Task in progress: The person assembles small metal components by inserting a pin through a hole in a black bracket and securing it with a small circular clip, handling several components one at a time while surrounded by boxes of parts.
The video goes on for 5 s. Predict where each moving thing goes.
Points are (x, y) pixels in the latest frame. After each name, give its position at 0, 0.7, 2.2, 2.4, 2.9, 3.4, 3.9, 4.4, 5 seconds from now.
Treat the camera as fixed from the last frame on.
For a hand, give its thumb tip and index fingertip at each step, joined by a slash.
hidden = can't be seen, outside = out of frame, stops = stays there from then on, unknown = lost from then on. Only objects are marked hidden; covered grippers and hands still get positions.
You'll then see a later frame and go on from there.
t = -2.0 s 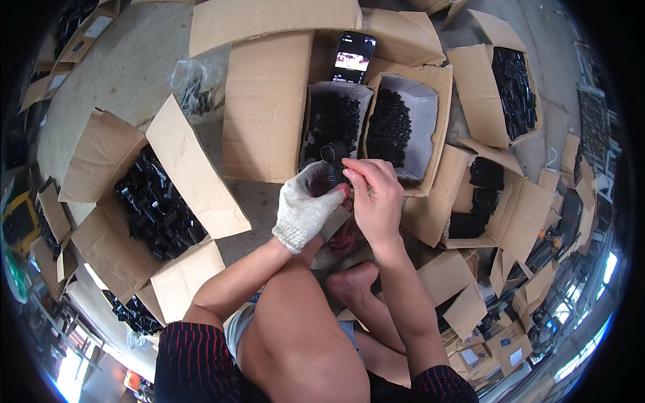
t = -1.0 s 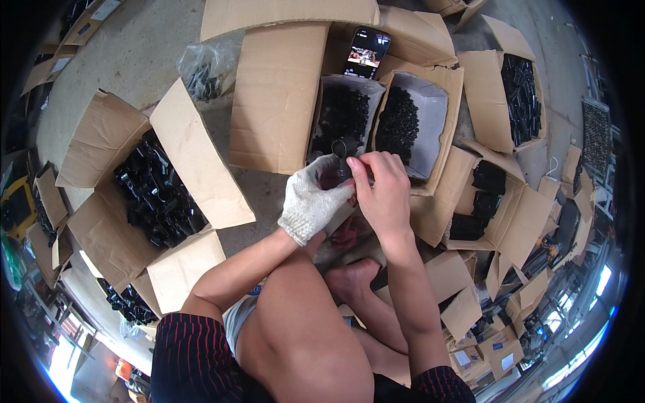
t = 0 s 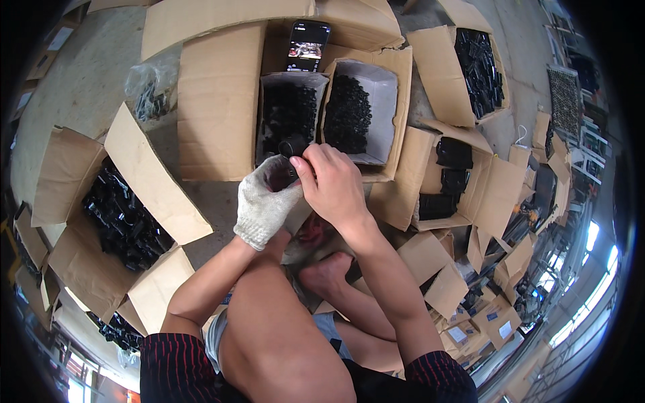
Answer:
black metal clamp bracket: hidden (444, 154) (348, 218) (325, 198) (321, 198) (318, 201) (283, 207) (277, 198) (268, 180)
left hand: (302, 182)/(294, 167) (143, 247)/(124, 188) (341, 233)/(343, 195) (323, 215)/(329, 193) (316, 223)/(317, 175) (316, 226)/(317, 182) (282, 220)/(272, 177) (278, 212)/(265, 171) (273, 195)/(252, 155)
right hand: (291, 158)/(311, 169) (438, 157)/(447, 155) (349, 219)/(347, 208) (340, 211)/(335, 191) (325, 202)/(335, 177) (324, 208)/(330, 185) (285, 138)/(282, 133) (284, 145)/(279, 143) (294, 177)/(297, 172)

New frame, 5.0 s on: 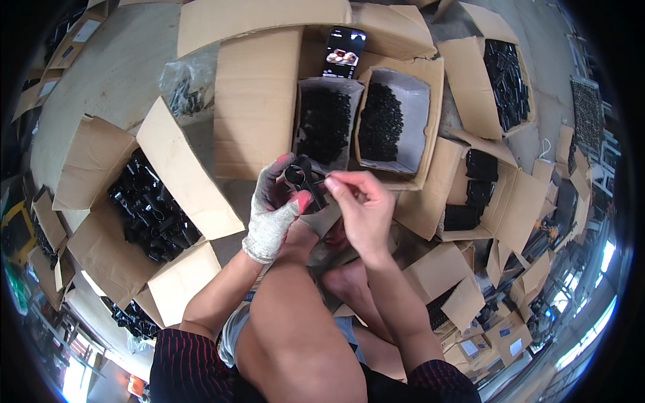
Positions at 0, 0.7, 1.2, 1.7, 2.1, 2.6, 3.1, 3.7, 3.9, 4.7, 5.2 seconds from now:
black metal clamp bracket: (303, 182) (323, 188) (324, 191) (338, 178) (333, 173) (332, 171) (331, 170) (330, 162) stops
small black pin: (321, 180) (338, 192) hidden hidden hidden hidden hidden hidden hidden hidden hidden
left hand: (308, 197)/(289, 156) (328, 217)/(310, 166) (326, 214)/(311, 166) (331, 197)/(329, 172) (328, 189)/(326, 176) (327, 186)/(323, 172) (329, 192)/(324, 174) (332, 184)/(323, 165) (330, 183)/(321, 165) (333, 184)/(327, 167) (334, 183)/(327, 167)
right hand: (330, 181)/(332, 176) (346, 198)/(353, 197) (337, 201)/(342, 194) (339, 190)/(338, 179) (382, 148)/(381, 139) (377, 150)/(372, 142) (378, 148)/(374, 143) (346, 177)/(347, 169) (343, 174)/(344, 166) (343, 172)/(344, 164) (341, 171)/(348, 167)

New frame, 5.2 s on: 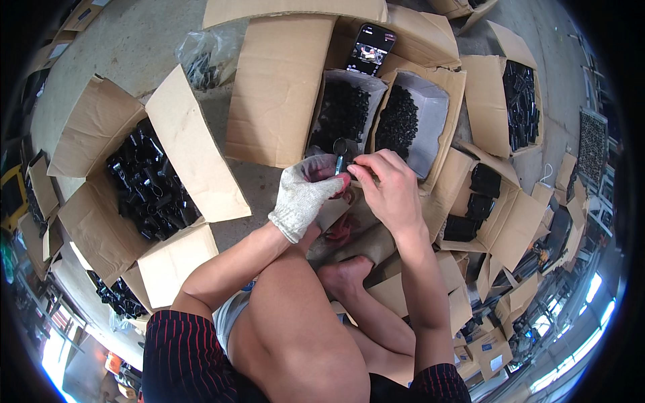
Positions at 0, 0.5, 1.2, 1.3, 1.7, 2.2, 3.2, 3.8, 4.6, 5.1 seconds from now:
black metal clamp bracket: hidden hidden hidden hidden hidden hidden (473, 177) (402, 223) (370, 196) (366, 195)
left hand: (346, 178)/(339, 161) (344, 179)/(338, 162) (342, 180)/(337, 160) (341, 180)/(336, 160) (340, 178)/(333, 160) (199, 209)/(208, 216) (327, 206)/(330, 187) (383, 236)/(395, 183) (359, 216)/(362, 180) (354, 222)/(363, 179)
right hand: (355, 167)/(362, 164) (351, 163)/(365, 168) (348, 167)/(362, 171) (346, 166)/(361, 171) (346, 165)/(359, 178) (486, 199)/(474, 205) (469, 186)/(476, 188) (422, 228)/(421, 219) (372, 203)/(382, 187) (363, 204)/(375, 186)

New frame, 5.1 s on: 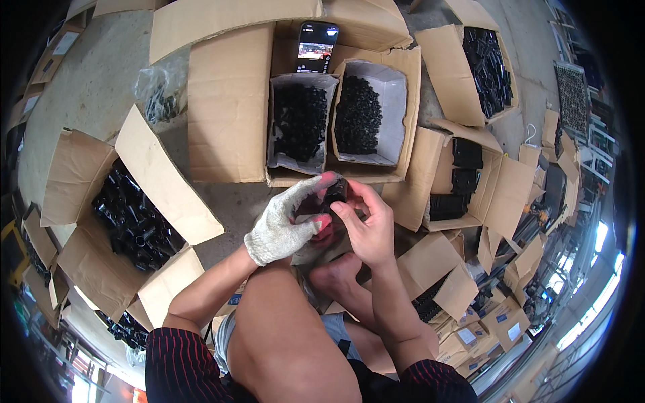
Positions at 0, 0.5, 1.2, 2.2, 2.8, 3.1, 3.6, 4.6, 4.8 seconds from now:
black metal clamp bracket: (334, 192) (318, 199) (283, 202) (302, 181) (308, 164) stops
small black circular clip: hidden hidden hidden hidden hidden hidden (355, 134) (321, 171) (321, 170)
left hand: (326, 222)/(328, 177) (320, 224)/(314, 178) (285, 218)/(272, 176) (305, 203)/(287, 159) (305, 184)/(305, 167) (306, 182)/(306, 166) (308, 184)/(305, 165) (315, 183)/(308, 168) (316, 182)/(307, 168)
right hand: (332, 203)/(343, 182) (327, 197)/(331, 179) (292, 143)/(288, 141) (305, 197)/(312, 180) (360, 140)/(364, 136) (344, 139)/(350, 140) (354, 139)/(357, 133) (325, 174)/(328, 165) (324, 174)/(329, 165)

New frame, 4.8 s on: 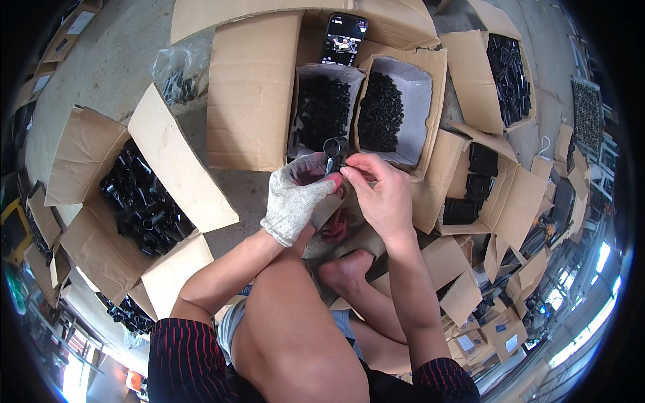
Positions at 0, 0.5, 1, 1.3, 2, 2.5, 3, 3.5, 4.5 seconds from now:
right hand: (347, 169)/(352, 161) (348, 168)/(355, 160) (349, 167)/(353, 161) (349, 167)/(351, 161) (345, 161)/(355, 177) (348, 161)/(350, 166) (349, 171)/(353, 164) (348, 171)/(353, 169) (344, 171)/(354, 177)

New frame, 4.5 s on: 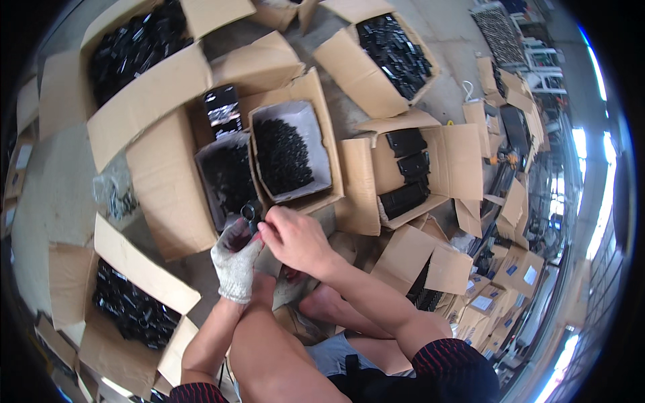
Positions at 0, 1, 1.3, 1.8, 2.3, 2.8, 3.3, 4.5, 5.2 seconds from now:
black metal clamp bracket: hidden (425, 185) (417, 181) (456, 209) (464, 279) (441, 255) (445, 269) (462, 278) (474, 284)
left hand: (259, 236)/(244, 222) (149, 333)/(132, 289) (209, 315)/(199, 289) (361, 353)/(363, 300) (464, 311)/(484, 271) (453, 254)/(451, 229) (452, 253)/(453, 231) (468, 291)/(479, 268) (472, 315)/(492, 273)
right hand: (260, 225)/(274, 225) (424, 187)/(432, 183) (416, 187)/(422, 179) (455, 208)/(460, 197) (464, 273)/(467, 265) (443, 261)/(438, 250) (441, 289)/(459, 275) (448, 291)/(452, 272) (459, 291)/(470, 269)

